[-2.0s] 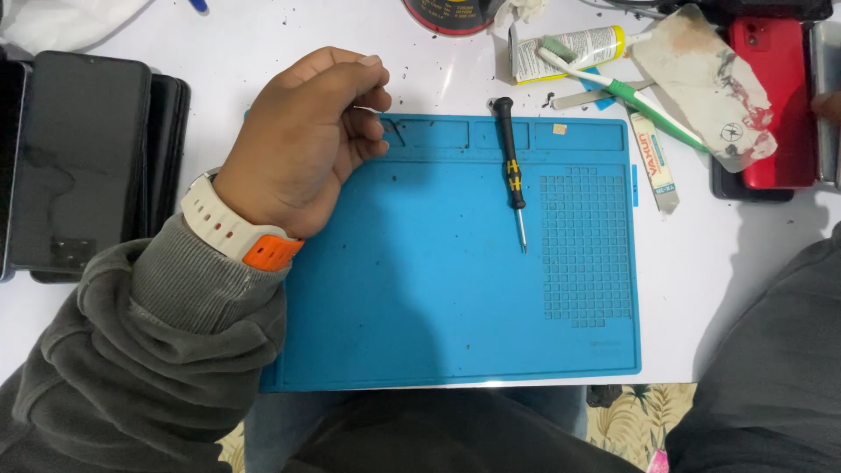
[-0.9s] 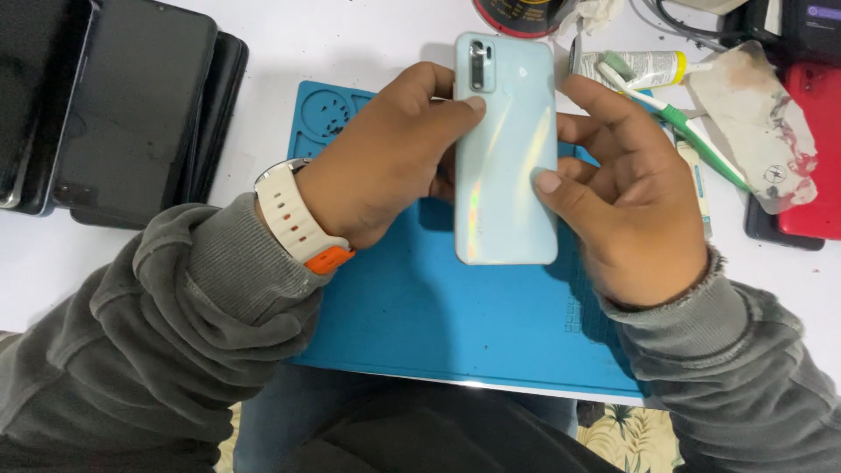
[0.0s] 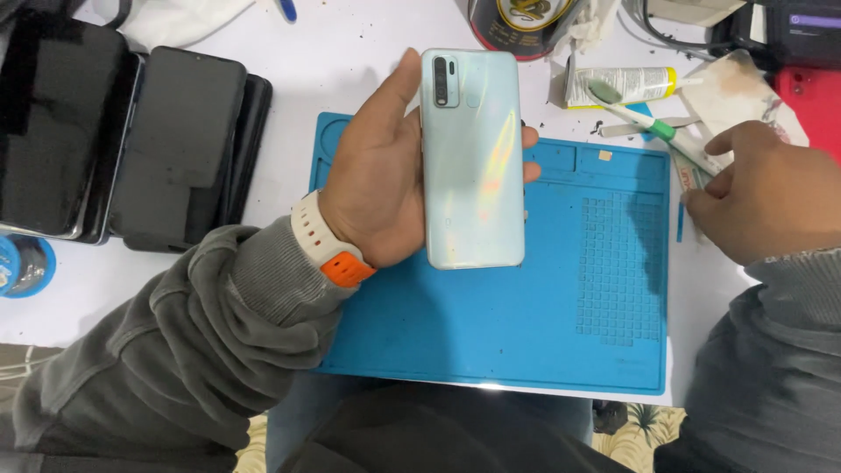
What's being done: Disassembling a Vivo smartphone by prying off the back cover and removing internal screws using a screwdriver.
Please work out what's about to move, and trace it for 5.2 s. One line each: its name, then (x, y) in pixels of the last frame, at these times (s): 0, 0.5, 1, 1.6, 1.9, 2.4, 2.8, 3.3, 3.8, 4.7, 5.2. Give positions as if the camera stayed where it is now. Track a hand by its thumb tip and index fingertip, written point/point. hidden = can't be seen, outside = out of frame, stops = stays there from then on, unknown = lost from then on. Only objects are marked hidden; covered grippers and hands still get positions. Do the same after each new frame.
light blue Vivo smartphone: (473, 159) (464, 159) (463, 161) (493, 207) (494, 212) (498, 194) (505, 204) (507, 213) (503, 196) (505, 201) (496, 217)
flat metal Yaxun pry tool: (691, 184) (716, 223) (750, 121) (677, 107) (679, 113) (683, 131) (656, 125) (634, 133) (644, 129) (665, 125) (613, 149)
left hand: (404, 65)/(515, 81) (359, 79)/(490, 75) (447, 98)/(508, 102) (523, 161)/(532, 145) (523, 166)/(533, 151) (525, 162)/(515, 123) (531, 173)/(526, 132) (526, 172)/(532, 142) (524, 168)/(518, 126) (529, 179)/(525, 135) (524, 197)/(515, 153)
right hand: (693, 193)/(722, 160) (723, 217)/(730, 171) (724, 101)/(707, 48) (689, 117)/(682, 91) (661, 132)/(673, 123) (645, 134)/(661, 136) (620, 136)/(619, 142) (617, 146)/(604, 136) (616, 135)/(624, 145) (628, 155)/(604, 141) (575, 182)/(575, 200)

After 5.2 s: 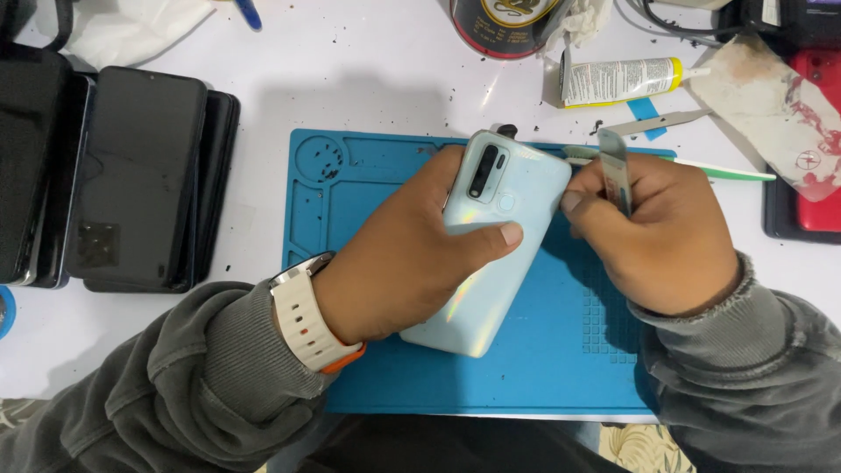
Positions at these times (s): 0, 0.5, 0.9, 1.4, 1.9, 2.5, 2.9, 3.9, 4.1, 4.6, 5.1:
light blue Vivo smartphone: (486, 244) (480, 244) (475, 241) (467, 228) (470, 240) (470, 243) (472, 244) (472, 248) (472, 250) (481, 244) (486, 247)
flat metal Yaxun pry tool: (615, 171) (609, 160) (614, 157) (622, 153) (626, 150) (631, 146) (631, 148) (641, 178) (642, 177) (642, 181) (637, 191)
SIM card tray: hidden (561, 199) (559, 194) (571, 191) (554, 226) (554, 226) (554, 226) hidden hidden hidden hidden
left hand: (515, 226)/(504, 168) (508, 216)/(504, 164) (506, 214)/(501, 165) (498, 198)/(493, 154) (498, 197)/(492, 169) (507, 192)/(501, 176) (507, 193)/(505, 175) (513, 183)/(497, 153) (516, 184)/(497, 155) (524, 196)/(485, 149) (529, 203)/(484, 155)
right hand: (573, 195)/(574, 216) (588, 190)/(577, 210) (565, 191)/(553, 176) (590, 186)/(567, 182) (618, 158)/(586, 177) (595, 158)/(590, 141) (598, 158)/(590, 149) (596, 181)/(598, 166) (599, 178)/(600, 164) (592, 174)/(605, 163) (591, 181)/(607, 169)

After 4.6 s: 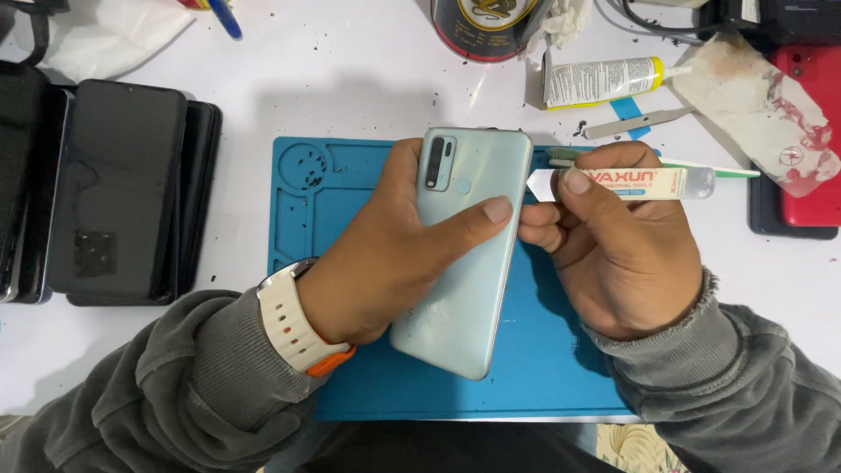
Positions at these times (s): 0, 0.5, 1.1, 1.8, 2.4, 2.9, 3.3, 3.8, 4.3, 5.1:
light blue Vivo smartphone: (463, 251) (468, 254) (460, 246) (459, 236) (452, 222) (435, 202) (434, 206) (427, 196) (426, 196) (416, 182)
flat metal Yaxun pry tool: (622, 184) (617, 194) (578, 210) (575, 213) (582, 211) (550, 236) (558, 238) (578, 232) (571, 242) (550, 237)
left hand: (500, 204)/(466, 155) (505, 211)/(466, 160) (491, 185)/(466, 152) (482, 181)/(452, 139) (477, 174)/(437, 131) (446, 143)/(426, 114) (450, 143)/(421, 111) (445, 142)/(402, 107) (437, 143)/(404, 105) (402, 124)/(386, 97)
right hand: (572, 178)/(586, 166) (572, 185)/(588, 172) (551, 212)/(555, 197) (542, 225)/(543, 211) (541, 220)/(542, 215) (519, 251)/(515, 236) (514, 263)/(512, 254) (509, 255)/(514, 246) (503, 270)/(509, 261) (519, 258)/(507, 241)

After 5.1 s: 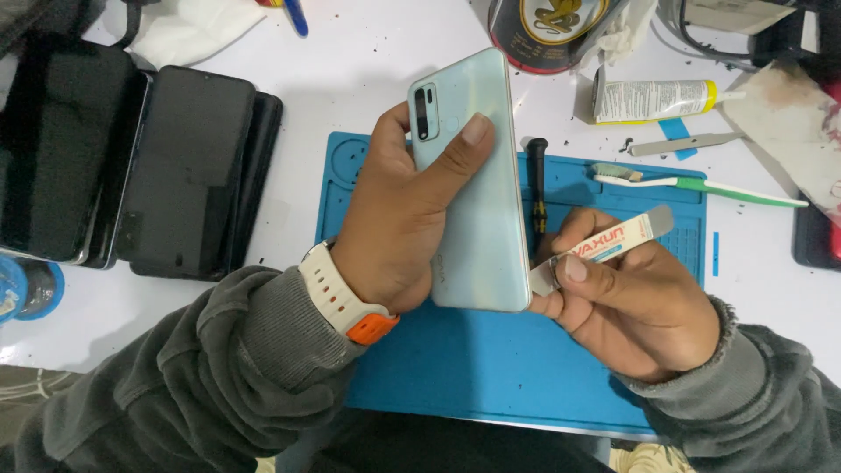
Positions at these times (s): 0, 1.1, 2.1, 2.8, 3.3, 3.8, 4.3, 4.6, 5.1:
light blue Vivo smartphone: (473, 184) (469, 186) (519, 256) (516, 247) (532, 271) (546, 274) (527, 270) (522, 270) (512, 265)
flat metal Yaxun pry tool: (601, 247) (654, 261) (687, 197) (662, 204) (676, 193) (678, 210) (710, 217) (714, 220) (734, 193)
left hand: (476, 127)/(447, 100) (487, 141)/(436, 102) (563, 219)/(524, 161) (562, 218)/(513, 157) (574, 245)/(527, 169) (583, 257)/(542, 182) (565, 247)/(511, 195) (561, 248)/(507, 200) (553, 225)/(514, 179)
right hand: (567, 265)/(556, 247) (564, 270)/(579, 267) (648, 189)/(655, 180) (627, 196)/(623, 185) (652, 186)/(640, 188) (650, 200)/(646, 203) (623, 193)/(638, 192) (616, 188)/(628, 199) (647, 168)/(655, 176)

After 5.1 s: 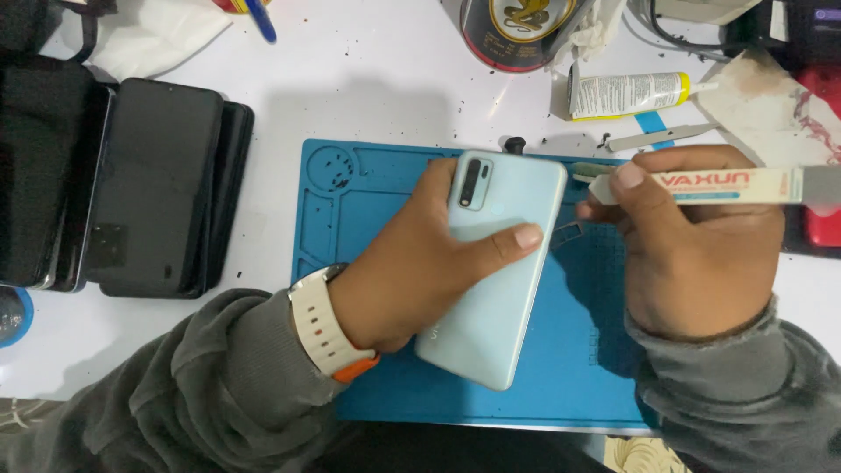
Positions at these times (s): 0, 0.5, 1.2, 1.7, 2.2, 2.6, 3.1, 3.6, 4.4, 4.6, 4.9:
light blue Vivo smartphone: (493, 268) (457, 168) (444, 194) (454, 201) (469, 218) (471, 225) (457, 215) (437, 195) (407, 169) (408, 176) (409, 177)
flat metal Yaxun pry tool: (710, 187) (695, 215) (670, 357) (591, 390) (534, 371) (531, 364) (555, 353) (601, 362) (616, 350) (619, 342) (614, 348)
left hand: (530, 228)/(493, 180) (431, 128)/(445, 96) (355, 100)/(466, 129) (367, 111)/(500, 166) (382, 128)/(509, 177) (380, 138)/(512, 180) (369, 138)/(486, 156) (352, 129)/(442, 126) (346, 105)/(417, 129) (368, 108)/(421, 152) (386, 108)/(419, 146)
right hand: (623, 164)/(632, 173) (631, 223)/(619, 204) (565, 328)/(570, 307) (542, 347)/(531, 338) (500, 348)/(498, 364) (485, 341)/(497, 360) (519, 335)/(528, 306) (531, 332)/(524, 307) (596, 321)/(555, 287) (578, 323)/(559, 280) (585, 326)/(557, 288)

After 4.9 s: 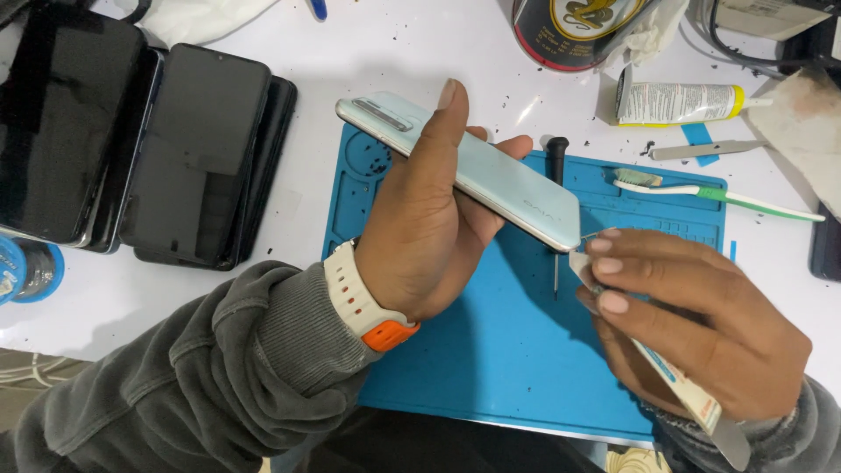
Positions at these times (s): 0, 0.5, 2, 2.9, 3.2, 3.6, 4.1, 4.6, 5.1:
light blue Vivo smartphone: (464, 169) (465, 173) (513, 200) (523, 212) (517, 235) (531, 256) (518, 229) (523, 228) (528, 232)
flat metal Yaxun pry tool: (658, 360) (652, 371) (655, 369) (766, 372) (746, 331) (738, 325) (555, 393) (556, 372) (562, 372)
left hand: (452, 96)/(476, 139) (460, 105)/(476, 138) (549, 199)/(521, 159) (385, 159)/(512, 146) (409, 135)/(554, 196) (447, 133)/(568, 187) (403, 139)/(517, 170) (426, 160)/(498, 170) (432, 168)/(505, 174)
right hand: (625, 336)/(604, 295) (613, 328)/(599, 285) (584, 297)/(605, 296) (676, 304)/(667, 290) (669, 276)/(688, 258) (652, 258)/(666, 260) (532, 334)/(534, 333) (536, 324)/(530, 333) (537, 322)/(540, 324)

